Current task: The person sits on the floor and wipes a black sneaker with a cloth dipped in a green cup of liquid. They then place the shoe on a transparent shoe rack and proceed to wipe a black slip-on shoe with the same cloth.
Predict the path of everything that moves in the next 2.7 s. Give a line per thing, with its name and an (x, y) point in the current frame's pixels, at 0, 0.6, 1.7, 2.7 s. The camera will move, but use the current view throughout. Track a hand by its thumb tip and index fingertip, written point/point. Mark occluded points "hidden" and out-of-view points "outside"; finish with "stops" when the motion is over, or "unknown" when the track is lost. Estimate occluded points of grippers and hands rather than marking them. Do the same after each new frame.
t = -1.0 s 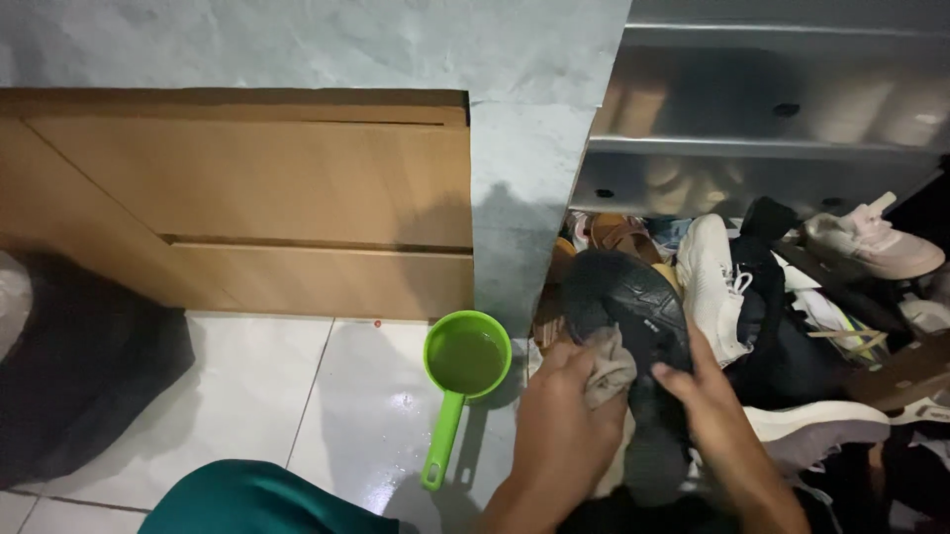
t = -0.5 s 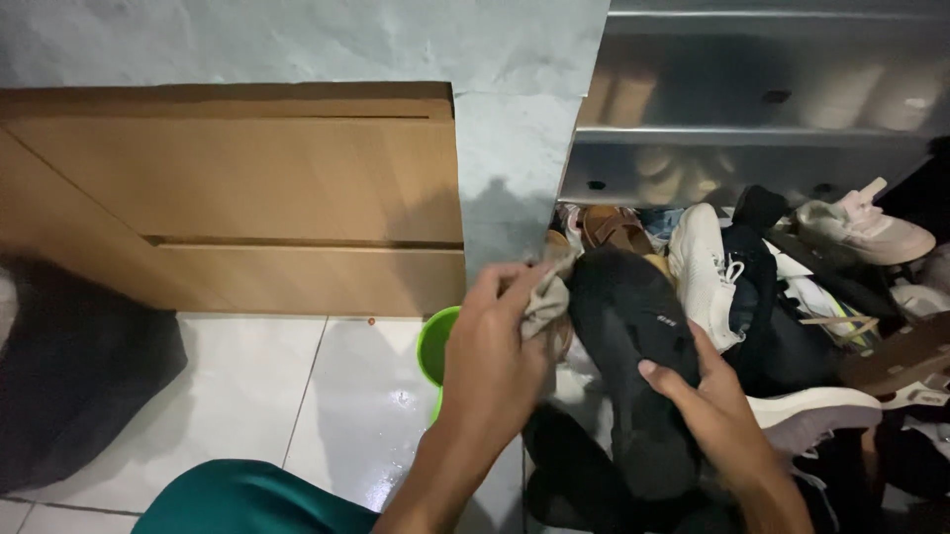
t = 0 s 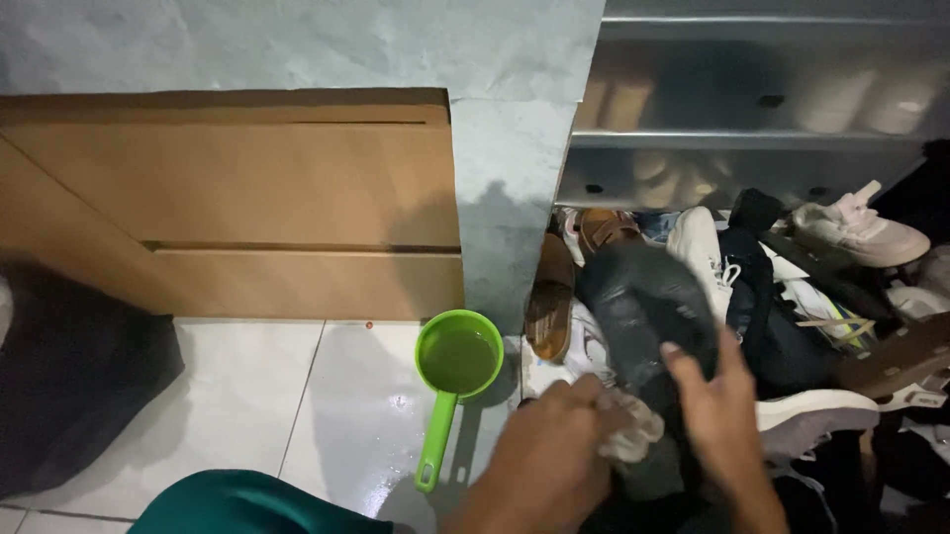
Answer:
beige cloth: (632, 426) (640, 391) (649, 411) (635, 365)
left hand: (595, 445)/(631, 404) (621, 437)/(658, 372) (615, 434)/(636, 378) (611, 393)/(630, 350)
right hand: (672, 349)/(687, 312) (668, 354)/(697, 309) (706, 338)/(634, 317) (719, 379)/(657, 329)

